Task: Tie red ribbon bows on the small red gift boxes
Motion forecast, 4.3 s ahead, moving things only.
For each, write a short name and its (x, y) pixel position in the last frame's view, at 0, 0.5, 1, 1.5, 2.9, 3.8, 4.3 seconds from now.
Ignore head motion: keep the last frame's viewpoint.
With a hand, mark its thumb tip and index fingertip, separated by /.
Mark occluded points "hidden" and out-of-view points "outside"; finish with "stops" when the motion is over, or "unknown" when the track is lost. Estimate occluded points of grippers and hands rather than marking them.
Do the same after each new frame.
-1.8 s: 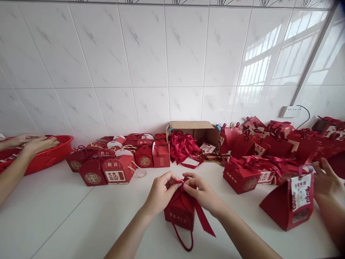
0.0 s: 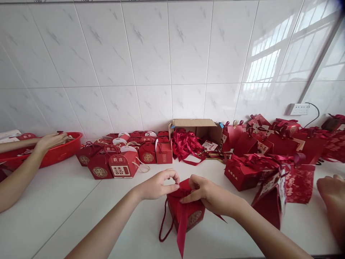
red gift box with red cord handle and bow: (186, 209) (186, 208) (187, 208) (186, 209) (184, 211) (185, 216) (182, 212)
left hand: (180, 186)/(179, 187) (178, 180)/(179, 188) (188, 185)/(183, 190) (189, 189)/(181, 191) (185, 186)/(182, 187) (184, 186)/(173, 188) (185, 189)/(176, 189)
right hand: (193, 196)/(180, 204) (194, 195)/(181, 205) (194, 187)/(187, 183) (196, 179)/(199, 180) (193, 181)/(192, 181) (184, 196)/(184, 197) (192, 196)/(192, 190)

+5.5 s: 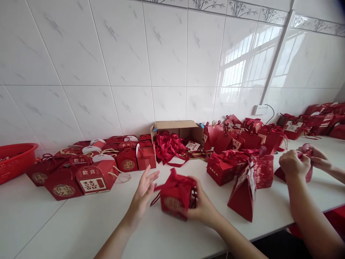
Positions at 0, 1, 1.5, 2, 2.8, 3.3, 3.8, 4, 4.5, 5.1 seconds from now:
red gift box with red cord handle and bow: (177, 197) (213, 171) (218, 164) stops
red gift box with beige rope handle: (95, 178) (95, 178) (95, 178) (95, 178) (95, 178) (95, 178) (95, 178) (104, 176) (123, 187) (166, 183)
left hand: (154, 181)/(153, 168) (165, 190)/(159, 175) (166, 193)/(160, 177) (163, 191)/(159, 180) (166, 193)/(163, 183) (168, 195)/(165, 187) (143, 181)/(138, 172) (111, 170)/(89, 163) (128, 184)/(117, 174) (165, 188)/(153, 162)
right hand: (181, 213)/(187, 179) (189, 179)/(199, 163) (199, 179)/(197, 173) (227, 213)/(225, 207) (258, 196)/(267, 198) (242, 203)/(248, 212) (176, 184)/(172, 175) (176, 184)/(173, 177) (176, 183)/(173, 177) (184, 167)/(180, 171)

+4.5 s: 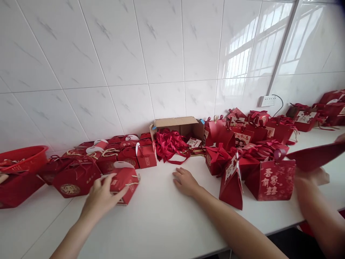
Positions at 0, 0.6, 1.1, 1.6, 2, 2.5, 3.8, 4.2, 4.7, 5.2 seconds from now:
red gift box with beige rope handle: (123, 185) (164, 181) (162, 184) (164, 184) (159, 179) (154, 175) (153, 175) (151, 173) (152, 174) (161, 173)
red satin ribbon: hidden (178, 161) (174, 159) (192, 129) (189, 166) (186, 171) (181, 171) (171, 166) (171, 141) (186, 163)
left hand: (126, 183)/(116, 173) (162, 186)/(150, 161) (158, 193)/(149, 163) (159, 192)/(151, 162) (156, 171)/(158, 170) (157, 166)/(158, 166) (158, 163)/(162, 164) (153, 148)/(158, 148) (147, 171)/(141, 170) (155, 162)/(149, 169)
right hand: (175, 180)/(172, 174) (183, 164)/(179, 169) (179, 162)/(177, 162) (195, 123)/(193, 115) (184, 153)/(191, 153) (180, 162)/(187, 159) (168, 164)/(176, 162) (159, 154)/(158, 154) (186, 124)/(181, 126) (187, 125)/(185, 128)

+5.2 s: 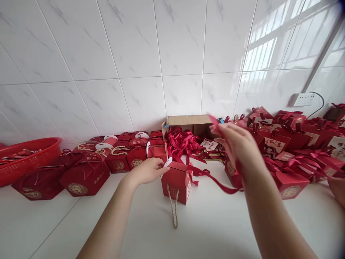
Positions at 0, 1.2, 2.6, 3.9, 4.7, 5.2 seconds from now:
red gift box with beige rope handle: (177, 183) (183, 184) (181, 220) (183, 222) (185, 225) (185, 225)
red satin ribbon: (216, 178) (191, 169) (180, 192) (184, 194) (178, 191) (179, 192)
left hand: (170, 168)/(162, 174) (155, 161)/(156, 165) (134, 203)/(141, 198) (162, 234)/(168, 214) (138, 209)/(136, 211) (114, 206)/(114, 205)
right hand: (218, 127)/(214, 130) (181, 155)/(179, 161) (221, 186)/(221, 191) (208, 192)/(196, 191) (222, 180)/(217, 178) (224, 182)/(223, 179)

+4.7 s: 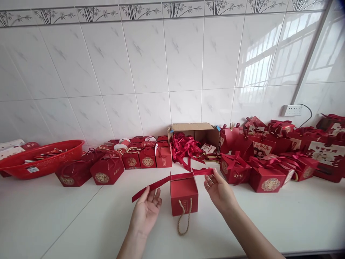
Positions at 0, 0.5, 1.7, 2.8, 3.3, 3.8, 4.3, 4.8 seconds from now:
red satin ribbon: (181, 176) (181, 176) (185, 175) (183, 156) (182, 153) (184, 163) (184, 183) (185, 183)
left hand: (151, 189)/(150, 188) (135, 184)/(135, 184) (169, 135)/(170, 135) (190, 144)/(188, 149) (179, 144)/(181, 141) (157, 155)/(163, 147) (142, 186)/(150, 181) (170, 178)/(170, 176)
right hand: (213, 169)/(210, 169) (213, 168)/(213, 168) (203, 136)/(199, 141) (190, 146)/(184, 143) (193, 150)/(183, 152) (211, 160)/(217, 170) (237, 189)/(246, 194) (196, 181)/(196, 177)

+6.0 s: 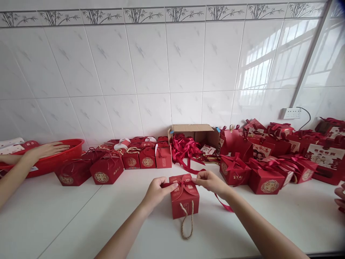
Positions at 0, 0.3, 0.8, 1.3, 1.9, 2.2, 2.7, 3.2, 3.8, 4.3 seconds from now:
red gift box with beige rope handle: (184, 196) (185, 198) (185, 200) (186, 202) (186, 201) (187, 200) (186, 202) (185, 203) stops
red satin ribbon: (184, 183) (184, 186) (195, 176) (191, 177) (185, 183) (185, 181) (189, 181) (186, 182) stops
left hand: (177, 183)/(163, 189) (175, 187)/(159, 189) (182, 185)/(178, 172) (182, 170)/(178, 158) (174, 186)/(169, 186) (171, 184)/(168, 189) (186, 164)/(190, 165) (183, 180)/(181, 182) (181, 183)/(179, 183) (181, 184)/(179, 185)
right hand: (192, 179)/(203, 187) (197, 182)/(208, 191) (206, 170)/(205, 176) (191, 180)/(187, 175) (185, 181)/(184, 186) (185, 180)/(185, 185) (184, 185)/(191, 189) (183, 182)/(186, 180) (188, 184)/(182, 182) (187, 185)/(182, 187)

